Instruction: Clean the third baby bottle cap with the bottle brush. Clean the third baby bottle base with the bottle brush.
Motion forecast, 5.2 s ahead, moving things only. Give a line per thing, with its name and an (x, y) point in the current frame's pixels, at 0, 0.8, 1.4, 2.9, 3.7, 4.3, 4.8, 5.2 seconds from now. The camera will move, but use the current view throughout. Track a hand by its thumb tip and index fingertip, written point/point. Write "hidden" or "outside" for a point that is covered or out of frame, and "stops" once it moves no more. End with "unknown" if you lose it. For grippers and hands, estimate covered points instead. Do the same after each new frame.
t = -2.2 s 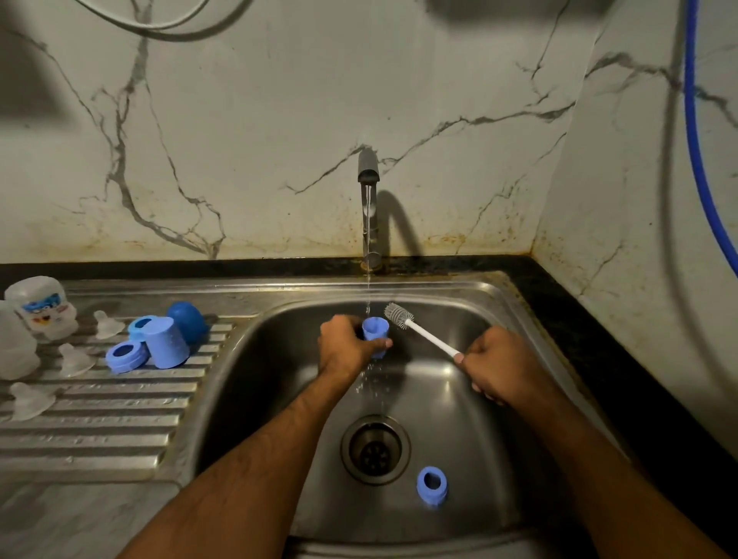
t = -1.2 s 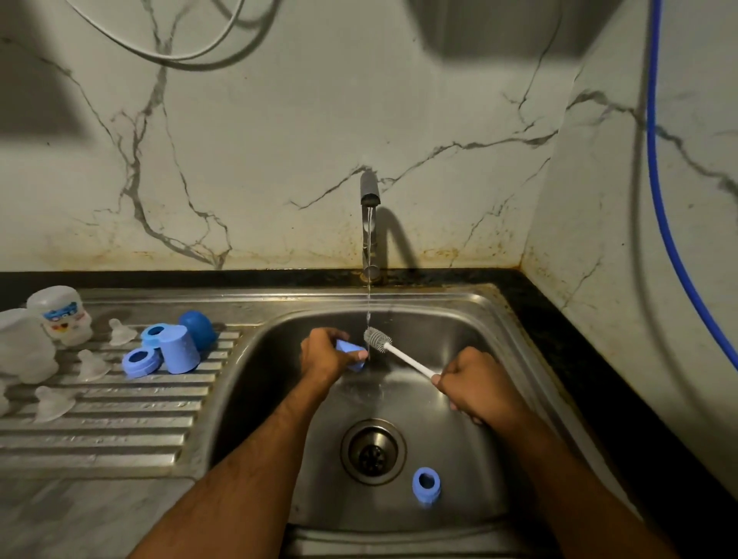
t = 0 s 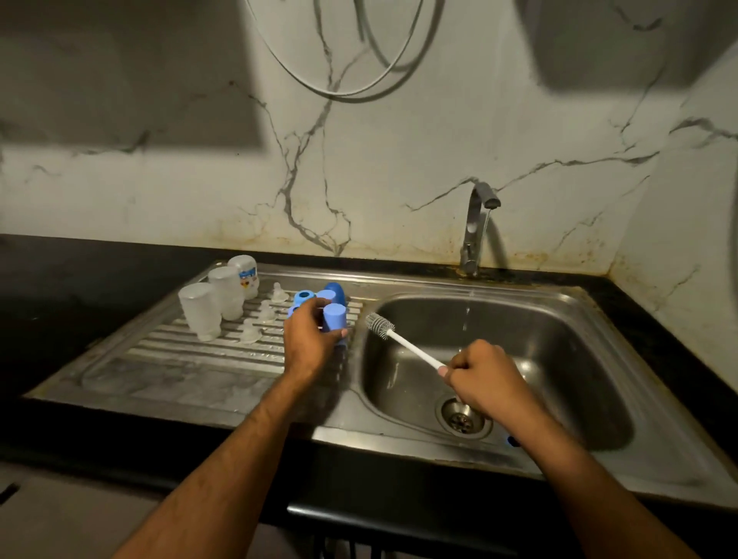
light blue bottle cap: (334, 318) (316, 323) (319, 329) stops
blue bottle screw ring: (513, 440) (513, 440) (513, 440) (523, 444) (467, 332) (440, 319) (448, 322) (450, 318)
white and grey bottle brush: (432, 362) (403, 359) (428, 349) (563, 355) (533, 334) (521, 342) (525, 337) (525, 332)
left hand: (346, 332)/(331, 304) (328, 340)/(314, 316) (331, 313)/(314, 286) (513, 455)/(527, 436) (475, 337)/(467, 329) (432, 308)/(438, 315) (442, 312)/(449, 320) (446, 313)/(450, 318)
right hand: (437, 366)/(449, 387) (409, 363)/(420, 385) (433, 354)/(445, 377) (570, 363)/(582, 380) (540, 338)/(553, 355) (525, 343)/(537, 345) (531, 334)/(538, 339) (532, 329)/(538, 334)

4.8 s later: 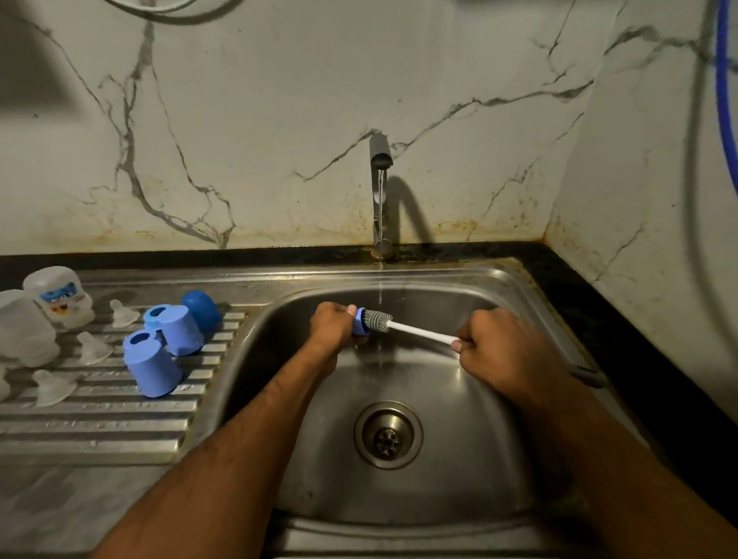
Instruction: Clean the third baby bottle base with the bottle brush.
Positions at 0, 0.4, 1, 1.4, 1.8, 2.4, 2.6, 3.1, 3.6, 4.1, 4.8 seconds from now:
blue bottle screw ring: (360, 322) (362, 317) (358, 313) (363, 319) (364, 316) (365, 313) (361, 313) (355, 317) (355, 315) (363, 322) (348, 312)
white and grey bottle brush: (445, 339) (445, 332) (442, 333) (444, 333) (448, 337) (451, 334) (445, 343) (466, 337) (445, 342) (429, 341) (426, 341)
left hand: (352, 309)/(361, 319) (356, 311)/(362, 315) (349, 303)/(356, 310) (354, 307)/(361, 314) (355, 305)/(364, 313) (356, 304)/(363, 311) (352, 304)/(361, 311) (352, 320)/(358, 313) (361, 316)/(364, 311) (361, 329)/(369, 310) (348, 323)/(352, 297)
right hand: (452, 335)/(462, 339) (453, 329)/(462, 333) (452, 331)/(463, 334) (456, 329)/(463, 333) (456, 334)/(464, 338) (458, 332)/(467, 334) (450, 340)/(463, 342) (475, 337)/(484, 355) (451, 343)/(463, 352) (436, 342)/(453, 357) (432, 343)/(444, 355)

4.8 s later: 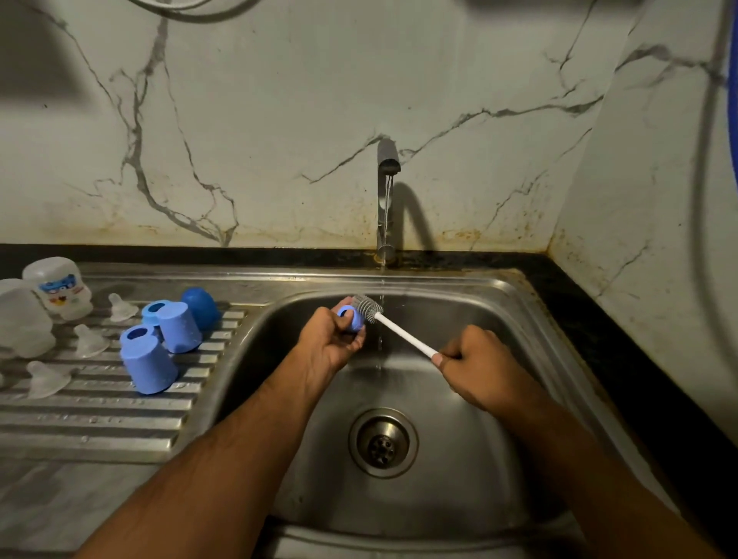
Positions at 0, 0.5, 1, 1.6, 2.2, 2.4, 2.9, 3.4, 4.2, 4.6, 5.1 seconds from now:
blue bottle screw ring: (349, 317) (344, 319) (351, 324) (360, 327) (351, 328) (365, 324) (368, 323) (361, 320) (366, 326) (372, 323) (383, 327)
white and grey bottle brush: (426, 349) (425, 357) (425, 354) (420, 352) (418, 358) (421, 347) (422, 345) (431, 351) (438, 353) (443, 346) (440, 344)
left hand: (348, 327)/(353, 302) (345, 330)/(355, 317) (349, 336)/(361, 324) (355, 336)/(365, 318) (343, 331)/(355, 308) (358, 330)/(364, 313) (361, 331)/(367, 312) (361, 320)/(372, 306) (362, 336)/(372, 325) (370, 328)/(380, 317) (381, 333)/(390, 324)
right hand: (432, 352)/(443, 365) (431, 358)/(443, 372) (430, 357)/(445, 375) (426, 352)/(437, 368) (425, 359)/(431, 371) (427, 350)/(439, 369) (427, 348)/(437, 363) (439, 351)/(446, 370) (446, 353)/(458, 376) (453, 342)/(463, 346) (449, 344)/(458, 351)

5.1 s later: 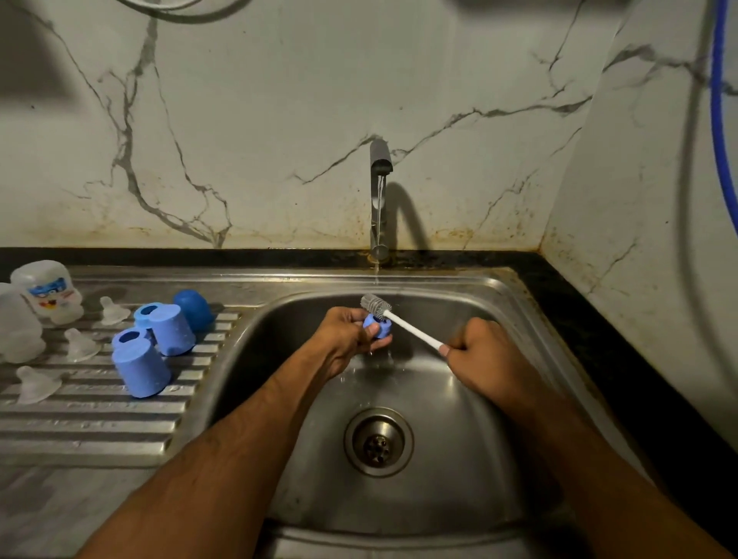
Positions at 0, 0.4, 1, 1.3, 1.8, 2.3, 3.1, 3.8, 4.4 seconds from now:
blue bottle screw ring: (377, 326) (379, 328) (341, 321) (364, 320) (380, 315) (367, 314) (376, 319) (350, 328) (374, 333)
white and grey bottle brush: (434, 342) (432, 343) (447, 350) (432, 355) (431, 349) (430, 351) (441, 338) (462, 354) (474, 345)
left hand: (375, 332)/(384, 324) (378, 336)/(385, 327) (337, 311)/(349, 319) (364, 306)/(370, 315) (381, 308)/(385, 314) (368, 303)/(374, 311) (378, 310)/(384, 318) (349, 314)/(360, 327) (369, 322)/(381, 329)
right hand: (442, 343)/(452, 349) (441, 343)/(449, 351) (454, 349)/(469, 366) (437, 356)/(451, 370) (445, 351)/(451, 365) (440, 353)/(455, 368) (448, 349)/(454, 349) (472, 358)/(479, 350) (482, 355)/(493, 363)

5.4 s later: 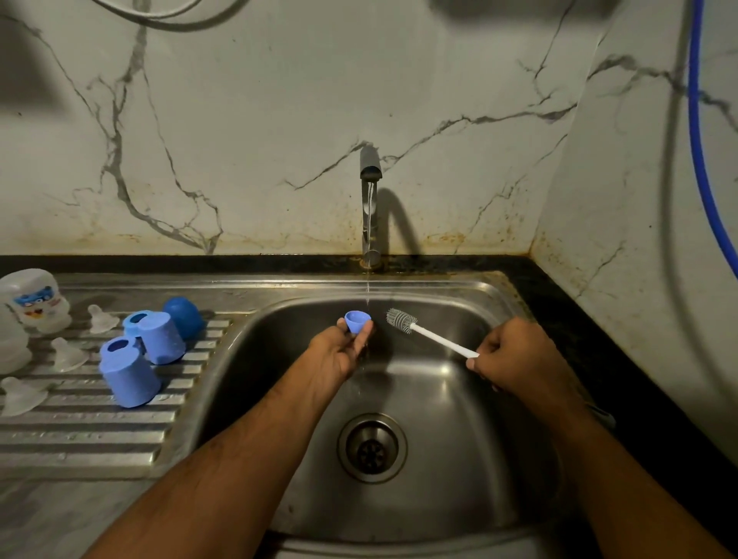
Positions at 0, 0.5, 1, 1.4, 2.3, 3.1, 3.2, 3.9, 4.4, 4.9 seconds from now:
blue bottle screw ring: (357, 322) (365, 336) (373, 329) (355, 328) (369, 330) (370, 326) (370, 330) (350, 339) (225, 328) (46, 362)
white and grey bottle brush: (464, 352) (462, 352) (464, 354) (461, 355) (462, 354) (461, 354) (461, 355) (440, 369) (346, 378) (219, 385)
left hand: (353, 326)/(360, 317) (355, 339)/(370, 334) (365, 327)/(378, 327) (353, 321)/(360, 323) (380, 338)/(372, 323) (359, 331)/(373, 328) (362, 343)/(377, 333) (355, 346)/(344, 332) (233, 337)/(222, 311) (69, 366)/(51, 350)
right hand: (473, 358)/(481, 365) (472, 360)/(479, 365) (474, 360)/(481, 366) (472, 361)/(479, 367) (473, 360)/(479, 364) (472, 360)/(480, 363) (471, 361)/(479, 364) (448, 377)/(458, 375) (349, 390)/(359, 400) (223, 398)/(229, 408)

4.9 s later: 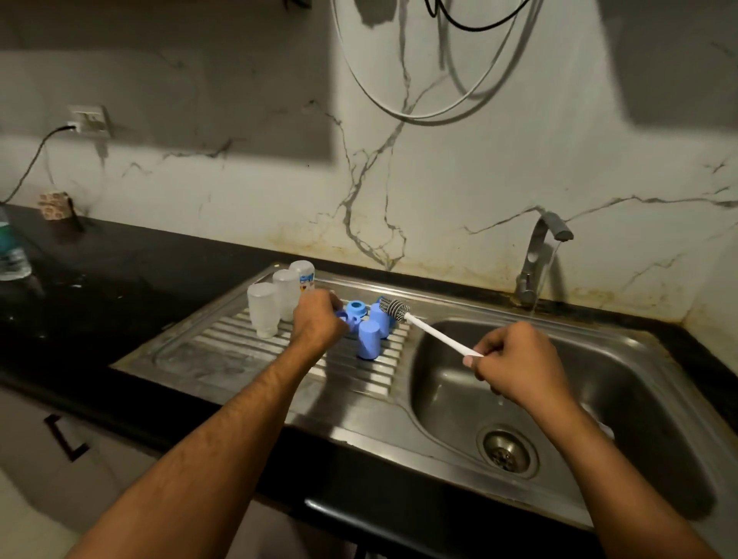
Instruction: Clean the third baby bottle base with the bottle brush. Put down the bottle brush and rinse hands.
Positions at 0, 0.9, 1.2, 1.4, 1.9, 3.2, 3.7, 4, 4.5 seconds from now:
blue bottle screw ring: (343, 317) (343, 340) stops
white and grey bottle brush: (465, 350) (446, 346) (464, 341) (498, 340) (679, 370) outside outside outside outside
left hand: (353, 322)/(342, 311) (347, 339)/(339, 324) (360, 314)/(350, 306) (394, 293)/(388, 293) (535, 316)/(524, 302) (647, 367)/(635, 354) (642, 365)/(628, 349) (624, 359)/(611, 343) (521, 339)/(522, 340)
right hand: (463, 359)/(472, 364) (445, 353)/(452, 355) (461, 350)/(469, 353) (491, 348)/(498, 348) (682, 385)/(684, 385) outside outside outside (560, 354)/(556, 347)

